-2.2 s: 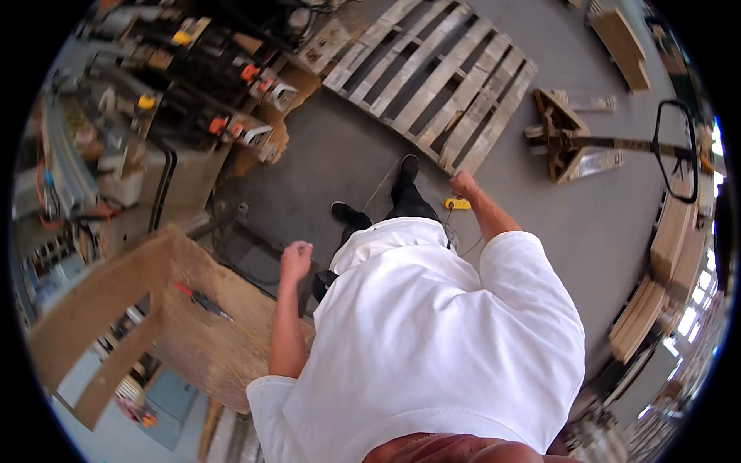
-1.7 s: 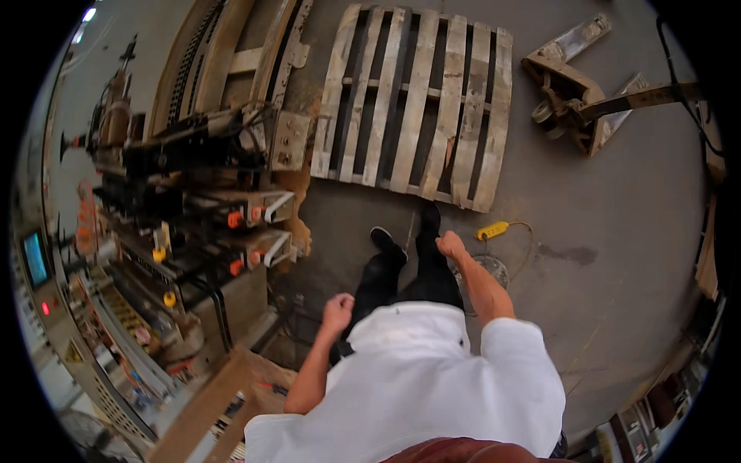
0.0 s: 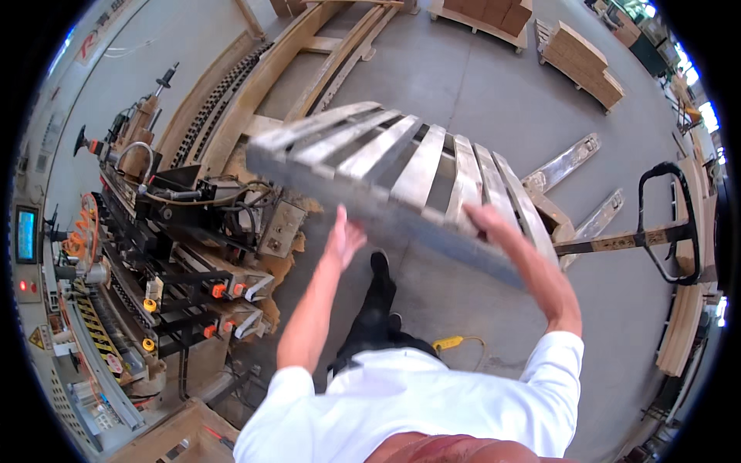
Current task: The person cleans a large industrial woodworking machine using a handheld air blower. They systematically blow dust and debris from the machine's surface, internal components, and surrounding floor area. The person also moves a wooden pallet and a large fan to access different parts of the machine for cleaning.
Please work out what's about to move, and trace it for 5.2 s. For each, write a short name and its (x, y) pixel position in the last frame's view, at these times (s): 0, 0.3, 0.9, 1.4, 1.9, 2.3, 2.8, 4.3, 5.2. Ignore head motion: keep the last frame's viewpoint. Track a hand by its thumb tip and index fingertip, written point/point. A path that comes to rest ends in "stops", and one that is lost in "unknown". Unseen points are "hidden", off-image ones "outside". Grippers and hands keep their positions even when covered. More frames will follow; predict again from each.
wooden slatted pallet: (405, 185) (431, 118) (466, 59) (456, 30) outside outside outside outside outside
left hand: (340, 209)/(358, 217) (378, 67)/(394, 76) outside outside outside outside outside (460, 32)/(463, 37) (522, 96)/(523, 101)
right hand: (466, 203)/(469, 219) (525, 98)/(532, 112) (587, 72)/(573, 73) (575, 30)/(572, 35) outside outside outside outside (398, 59)/(398, 59)

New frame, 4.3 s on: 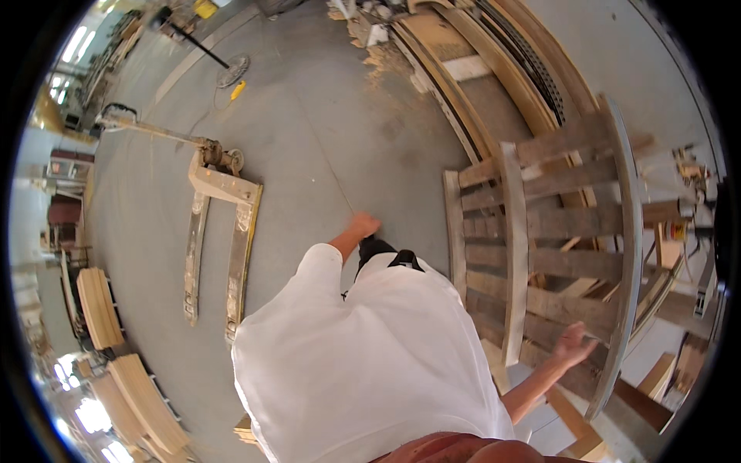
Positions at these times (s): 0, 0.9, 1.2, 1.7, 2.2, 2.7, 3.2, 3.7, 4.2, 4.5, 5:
large black pedestal fan: (185, 37) (185, 37) (185, 37) (185, 37) (185, 37) (185, 37) (172, 18) (161, 26) (119, 55) (121, 64) (120, 69)
left hand: (378, 224)/(371, 225) (270, 211)/(270, 211) (253, 164)/(258, 167) (229, 96)/(232, 99) (208, 46)/(208, 52) (178, 29)/(173, 40) (184, 31)/(182, 32) (169, 35)/(169, 35) (138, 57)/(137, 57) (142, 75)/(139, 76) (134, 87)/(133, 87)
right hand: (591, 338)/(584, 328) (393, 123)/(394, 125) (338, 75)/(340, 76) (333, 61)/(334, 62) (301, 36)/(304, 36) (226, 25)/(230, 26) (186, 41)/(188, 38) (178, 49)/(179, 46) (144, 62)/(145, 59) (173, 39)/(176, 37) (199, 51)/(203, 50)

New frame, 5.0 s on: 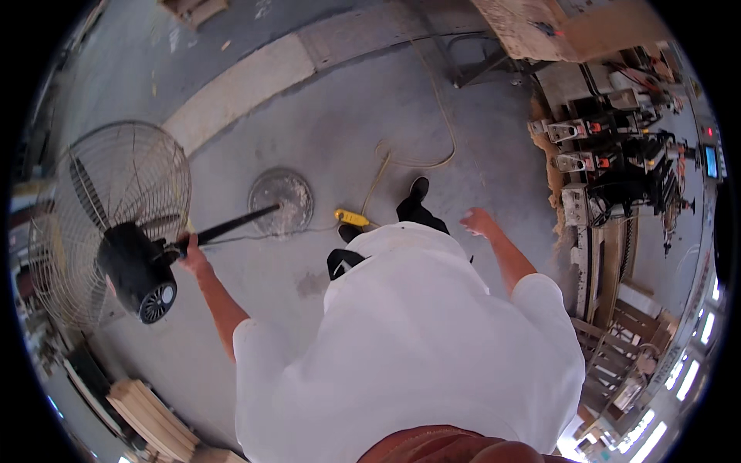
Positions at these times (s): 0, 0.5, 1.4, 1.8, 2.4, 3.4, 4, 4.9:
air blow gun with red nozzle: (546, 29) (546, 29) (543, 20) (552, 68) (342, 247) (294, 169) (299, 115) (411, 81)
yellowish air hose: hidden outside outside outside (447, 112) (353, 30) outside outside
left hand: (192, 234)/(185, 232) (279, 197)/(276, 207) (527, 21)/(520, 14) (534, 55)/(529, 53) (444, 94)/(450, 101) (388, 10)/(388, 12) outside outside/(337, 1)
right hand: (462, 222)/(465, 217) (486, 163)/(488, 164) (486, 155)/(480, 164) (505, 90)/(497, 110) (343, 266)/(341, 259) (301, 186)/(304, 174) (307, 132)/(308, 121) (425, 87)/(421, 78)

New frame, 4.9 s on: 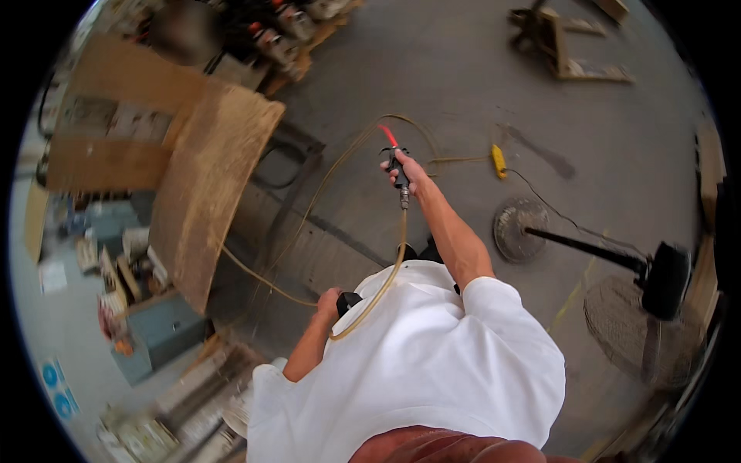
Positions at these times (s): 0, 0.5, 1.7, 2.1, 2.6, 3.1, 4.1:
air blow gun with red nozzle: (397, 167) (603, 186) outside outside outside outside outside
yellowish air hose: (347, 329) (457, 124) outside outside outside outside outside
left hand: (343, 294)/(342, 293) (447, 133)/(441, 141) outside outside outside outside outside
right hand: (400, 150)/(393, 158) (612, 180)/(605, 179) outside outside outside outside outside

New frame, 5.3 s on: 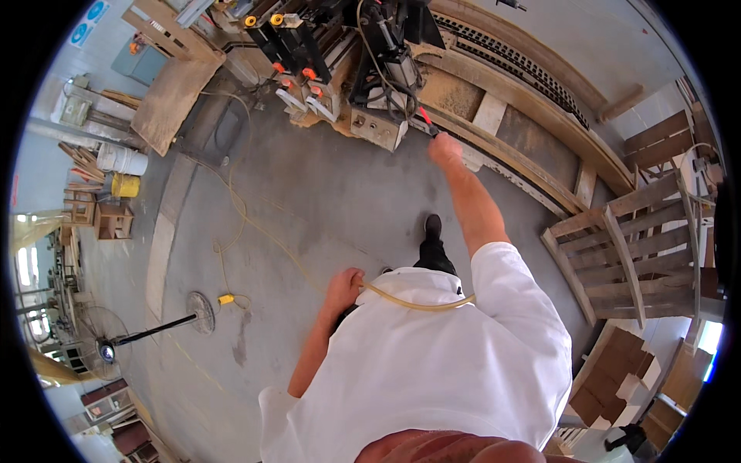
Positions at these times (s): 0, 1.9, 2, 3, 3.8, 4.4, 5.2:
air blow gun with red nozzle: (433, 130) (434, 53) (434, 51) (424, 44) (365, 21) (327, 7) (370, 125)
yellowish air hose: (388, 297) (410, 173) (409, 171) (387, 191) (338, 228) (323, 226) (328, 248)
left hand: (361, 274)/(362, 273) (381, 162)/(382, 163) (382, 161)/(382, 162) (361, 184)/(363, 185) (311, 213)/(315, 212) (304, 216)/(308, 215) (304, 225)/(307, 224)
right hand: (434, 140)/(440, 141) (436, 57)/(442, 61) (435, 57)/(441, 61) (425, 51)/(429, 56) (363, 33)/(381, 36) (327, 19)/(344, 18) (374, 138)/(383, 137)

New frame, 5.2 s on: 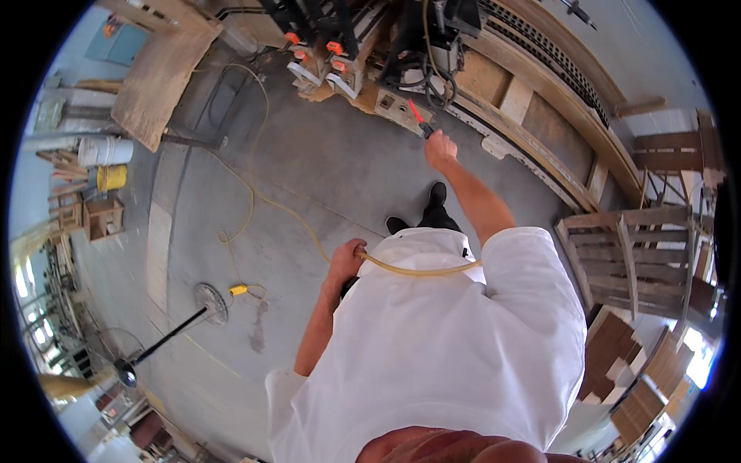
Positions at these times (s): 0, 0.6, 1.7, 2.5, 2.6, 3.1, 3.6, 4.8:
air blow gun with red nozzle: (424, 125) (486, 132) (582, 172) (566, 165) (576, 164) (535, 103) (529, 77) outside
yellowish air hose: (388, 269) (400, 251) (501, 205) (491, 244) (486, 237) (447, 279) (429, 262) (326, 240)
left hand: (362, 248)/(364, 244) (385, 227)/(387, 224) (481, 181)/(478, 180) (480, 196)/(478, 197) (473, 200)/(471, 199) (420, 245)/(420, 242) (404, 244)/(403, 241) (286, 224)/(288, 223)
right hand: (430, 142)/(437, 141) (482, 144)/(488, 149) (585, 163)/(580, 166) (569, 156)/(563, 160) (580, 154)/(573, 157) (531, 95)/(528, 103) (518, 76)/(517, 85) outside/(430, 11)

